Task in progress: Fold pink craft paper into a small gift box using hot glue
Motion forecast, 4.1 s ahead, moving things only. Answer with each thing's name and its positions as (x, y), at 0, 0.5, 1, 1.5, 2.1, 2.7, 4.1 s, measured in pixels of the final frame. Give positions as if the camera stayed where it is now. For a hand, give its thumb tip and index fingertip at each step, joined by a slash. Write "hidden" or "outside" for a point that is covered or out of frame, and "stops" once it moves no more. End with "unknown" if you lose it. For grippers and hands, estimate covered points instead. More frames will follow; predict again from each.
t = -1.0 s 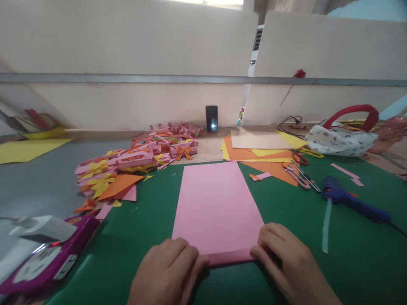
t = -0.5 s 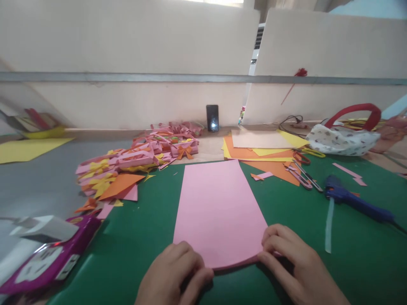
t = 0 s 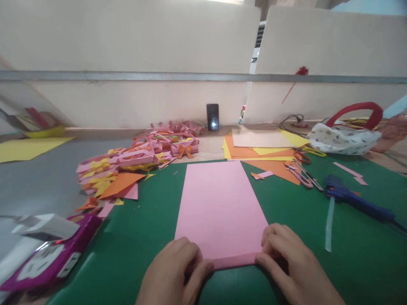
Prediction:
left hand: (210, 258)/(197, 279) (209, 259)/(196, 278) (209, 259)/(197, 278) (209, 260)/(197, 277) (207, 259)/(195, 278) (209, 259)/(197, 278) (201, 258)/(186, 283)
right hand: (259, 250)/(268, 266) (261, 251)/(272, 267) (261, 252)/(274, 265) (283, 251)/(272, 245) (279, 284)/(252, 261) (260, 289)/(246, 263) (256, 284)/(244, 264)

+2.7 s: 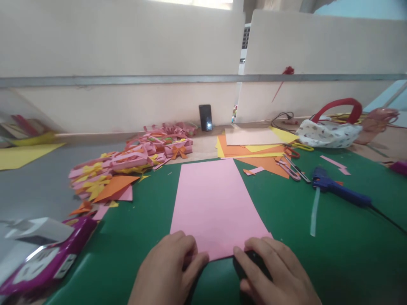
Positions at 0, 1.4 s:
left hand: (203, 251)/(191, 268) (195, 250)/(181, 275)

